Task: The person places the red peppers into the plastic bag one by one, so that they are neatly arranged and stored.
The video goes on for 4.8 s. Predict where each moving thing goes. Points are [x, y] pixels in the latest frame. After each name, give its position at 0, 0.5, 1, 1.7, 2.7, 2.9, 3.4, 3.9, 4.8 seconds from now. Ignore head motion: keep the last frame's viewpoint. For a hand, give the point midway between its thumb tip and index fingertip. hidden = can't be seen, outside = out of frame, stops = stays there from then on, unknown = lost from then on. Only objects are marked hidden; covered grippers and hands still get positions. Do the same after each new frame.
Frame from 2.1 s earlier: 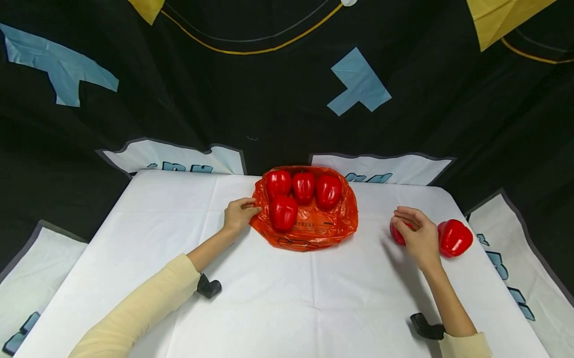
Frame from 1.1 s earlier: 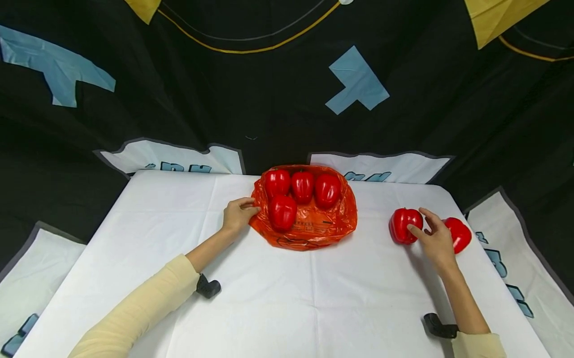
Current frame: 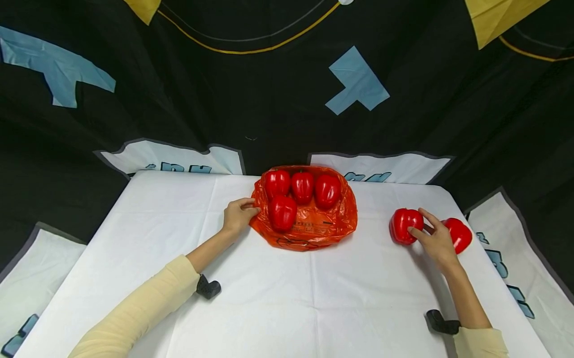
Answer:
red bell pepper: [406, 226] [406, 226] [401, 224] [366, 215] [320, 214] [316, 215] [311, 217] [308, 217] [306, 215]
right hand: [406, 216] [404, 217] [398, 216] [363, 206] [315, 205] [312, 207] [306, 209] [304, 209] [302, 206]

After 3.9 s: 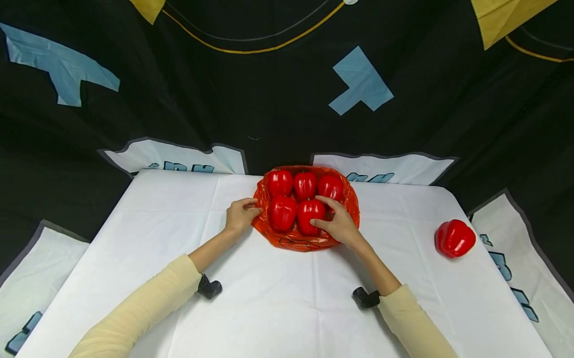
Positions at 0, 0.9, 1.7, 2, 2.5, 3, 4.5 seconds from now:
right hand: [306, 209] [304, 206] [335, 198] [367, 197] [417, 203] [447, 212] [451, 226]

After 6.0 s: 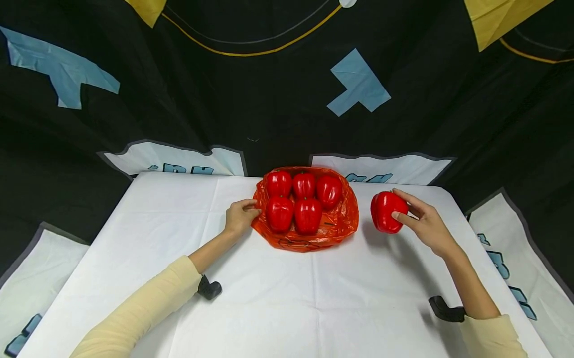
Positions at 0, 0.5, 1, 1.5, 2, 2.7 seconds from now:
red bell pepper: [388, 212] [356, 209] [342, 214] [339, 216] stops
right hand: [385, 202] [351, 199] [337, 202] [331, 205] [330, 206] [326, 209]

